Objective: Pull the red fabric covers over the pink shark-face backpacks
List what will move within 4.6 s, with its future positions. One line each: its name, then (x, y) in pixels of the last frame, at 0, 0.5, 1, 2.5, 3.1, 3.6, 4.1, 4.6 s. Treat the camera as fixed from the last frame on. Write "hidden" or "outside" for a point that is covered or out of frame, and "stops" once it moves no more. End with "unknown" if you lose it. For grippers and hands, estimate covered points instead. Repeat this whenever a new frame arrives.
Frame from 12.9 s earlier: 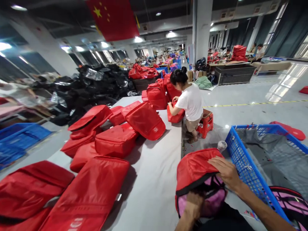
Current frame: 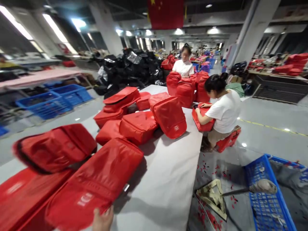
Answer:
pink backpack with red fabric cover: hidden hidden (198, 193) (189, 214) (207, 217) outside (276, 203) (266, 198)

